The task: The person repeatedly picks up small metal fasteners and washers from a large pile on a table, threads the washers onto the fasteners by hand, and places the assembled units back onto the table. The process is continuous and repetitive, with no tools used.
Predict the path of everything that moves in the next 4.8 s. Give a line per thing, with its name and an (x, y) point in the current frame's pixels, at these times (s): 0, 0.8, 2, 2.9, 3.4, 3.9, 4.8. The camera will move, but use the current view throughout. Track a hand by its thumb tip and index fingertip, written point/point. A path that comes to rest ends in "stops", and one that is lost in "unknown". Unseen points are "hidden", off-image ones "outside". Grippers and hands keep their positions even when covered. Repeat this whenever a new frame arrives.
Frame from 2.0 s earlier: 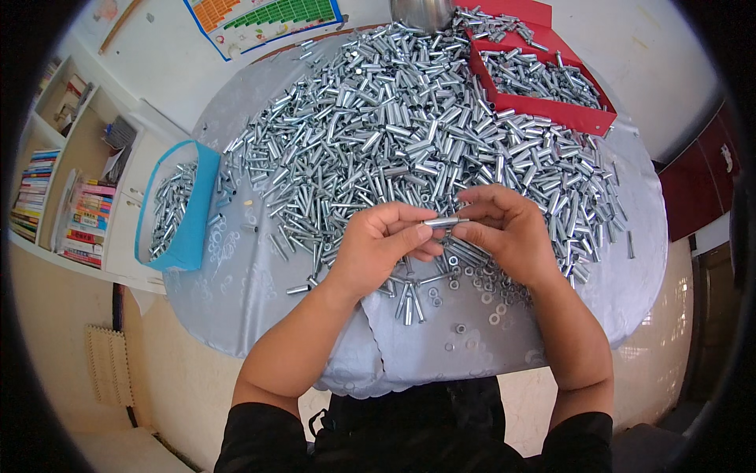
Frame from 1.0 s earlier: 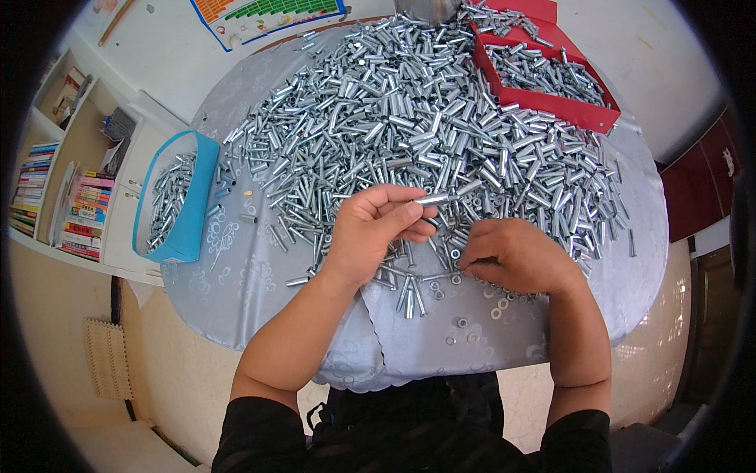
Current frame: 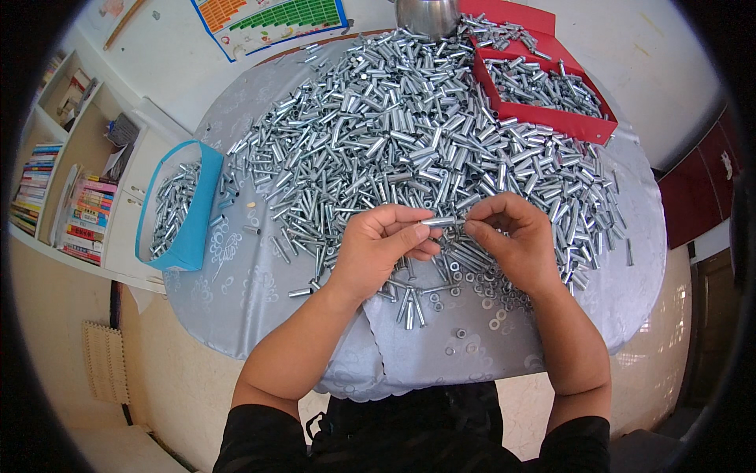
silver expansion bolt with sleeve: hidden hidden (442, 225) (439, 224) (431, 213) (429, 212) (441, 225)
right hand: (471, 228)/(476, 219) (471, 230)/(472, 213) (473, 232)/(470, 211) (470, 229)/(472, 197) (469, 271)/(459, 263) (471, 240)/(468, 230) (466, 237)/(468, 231)

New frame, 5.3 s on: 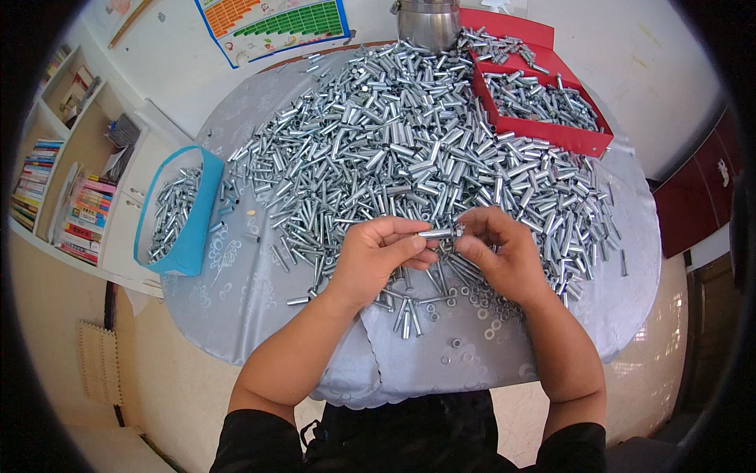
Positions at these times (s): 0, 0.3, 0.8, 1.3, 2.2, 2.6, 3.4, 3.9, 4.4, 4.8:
silver threaded bolt: hidden hidden hidden hidden hidden hidden (412, 227) (431, 229) (431, 233) (432, 235)
silver metal sleeve: hidden hidden hidden hidden hidden hidden (467, 211) (465, 218) (448, 230) (437, 235)
right hand: (460, 246)/(464, 232) (459, 242)/(462, 240) (458, 246)/(461, 238) (458, 246)/(461, 234) (560, 177)/(530, 164) (529, 189)/(512, 192) (476, 224)/(473, 206) (472, 224)/(476, 208) (463, 236)/(463, 223) (459, 244)/(461, 234)

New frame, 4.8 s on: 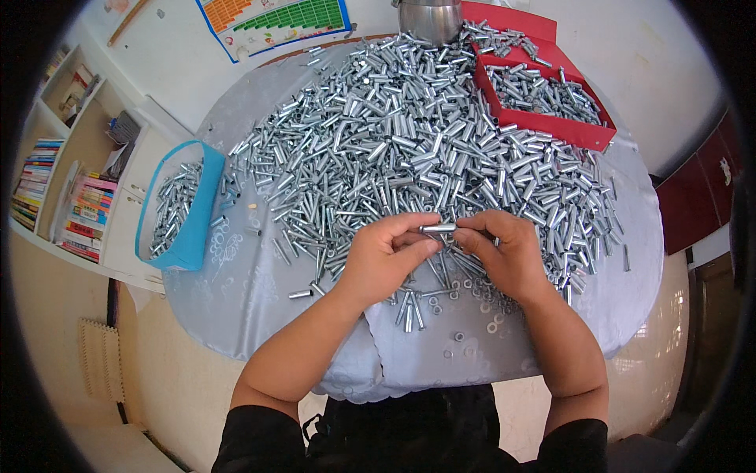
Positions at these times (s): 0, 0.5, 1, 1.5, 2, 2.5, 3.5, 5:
silver threaded bolt: (435, 228) (427, 218) (423, 215) (423, 217) (431, 224) (437, 228) (427, 216) (436, 223)
silver metal sleeve: (439, 228) (427, 218) (423, 215) (423, 217) (431, 224) (437, 228) (427, 216) (436, 223)
left hand: (430, 242)/(436, 222) (414, 224)/(420, 212) (411, 222)/(416, 209) (411, 223)/(416, 211) (417, 230)/(421, 217) (423, 234)/(427, 222) (413, 223)/(417, 211) (421, 232)/(425, 220)
right hand: (461, 237)/(464, 227) (479, 269)/(475, 262) (481, 278)/(477, 274) (493, 308)/(488, 304) (484, 261)/(485, 255) (464, 239)/(468, 227) (469, 266)/(465, 261) (465, 232)/(467, 224)

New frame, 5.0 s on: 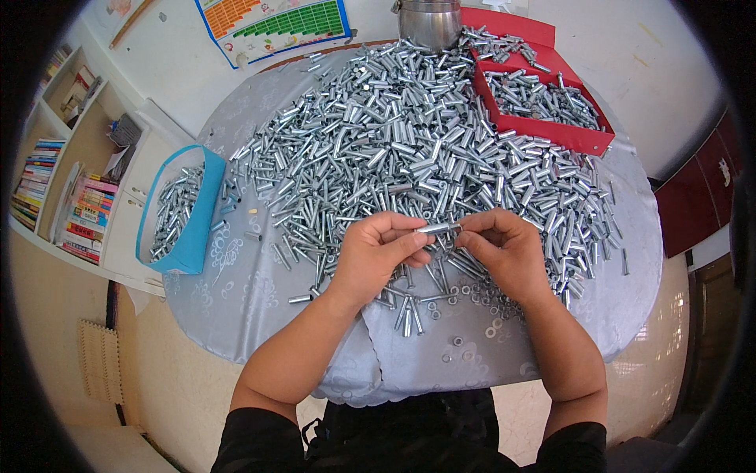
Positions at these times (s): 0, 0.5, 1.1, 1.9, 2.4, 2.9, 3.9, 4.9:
right hand: (464, 237)/(466, 229) (460, 241)/(459, 229) (477, 281)/(473, 272) (469, 243)/(472, 228) (468, 239)/(467, 222) (462, 241)/(461, 224) (460, 245)/(469, 248) (457, 245)/(459, 237)

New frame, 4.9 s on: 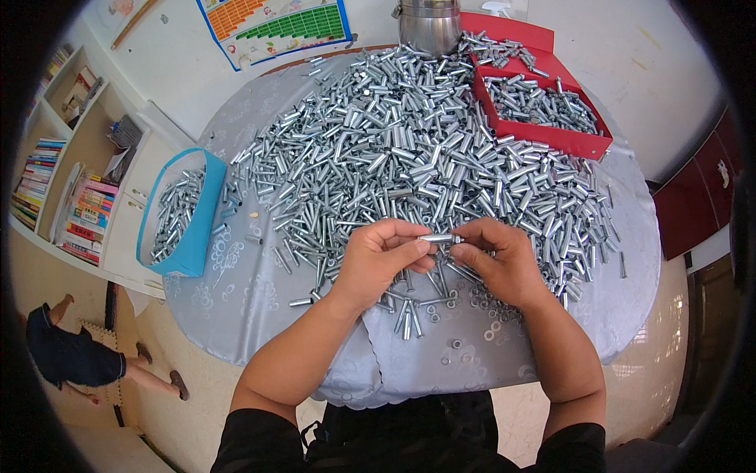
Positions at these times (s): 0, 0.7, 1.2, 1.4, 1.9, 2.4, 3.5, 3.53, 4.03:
silver threaded bolt: hidden hidden hidden hidden hidden (435, 262) (430, 230) (430, 230) (433, 235)
silver metal sleeve: hidden hidden hidden hidden hidden hidden (464, 232) (464, 232) (443, 236)
left hand: (422, 244)/(427, 233) (425, 252)/(430, 237) (386, 217)/(396, 207) (385, 213)/(393, 205) (418, 271)/(428, 260) (419, 267)/(416, 258) (411, 234)/(408, 224) (411, 234)/(408, 225) (421, 247)/(422, 227)
right hand: (456, 249)/(458, 242) (461, 242)/(460, 239) (552, 181)/(520, 164) (538, 188)/(507, 195) (512, 198)/(501, 206) (512, 198)/(506, 205) (472, 243)/(476, 234) (471, 243)/(475, 234) (462, 250)/(461, 233)

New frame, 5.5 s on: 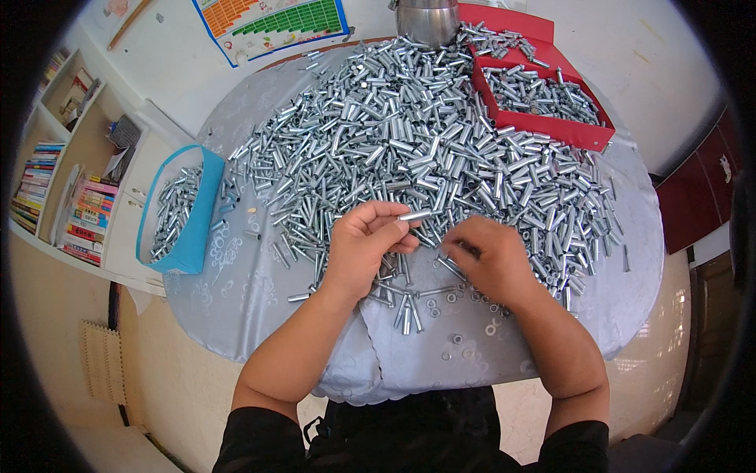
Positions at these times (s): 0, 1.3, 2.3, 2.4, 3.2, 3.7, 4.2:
silver threaded bolt: (416, 215) (438, 233) (418, 211) (419, 210) (436, 230) (427, 222) (431, 224)
silver metal sleeve: (416, 215) (438, 233) (418, 211) (419, 210) (436, 230) (427, 222) (431, 224)
small hex nut: hidden hidden hidden hidden (451, 297) (451, 298) (465, 224)
left hand: (402, 223)/(407, 209) (423, 242)/(430, 227) (403, 220)/(408, 206) (404, 220)/(409, 206) (419, 237)/(426, 223) (410, 229)/(417, 214) (414, 232)/(422, 218)
right hand: (453, 250)/(452, 241) (460, 234)/(464, 211) (452, 269)/(449, 266) (452, 267)/(450, 263) (459, 235)/(459, 224) (466, 304)/(459, 294) (470, 241)/(470, 226)

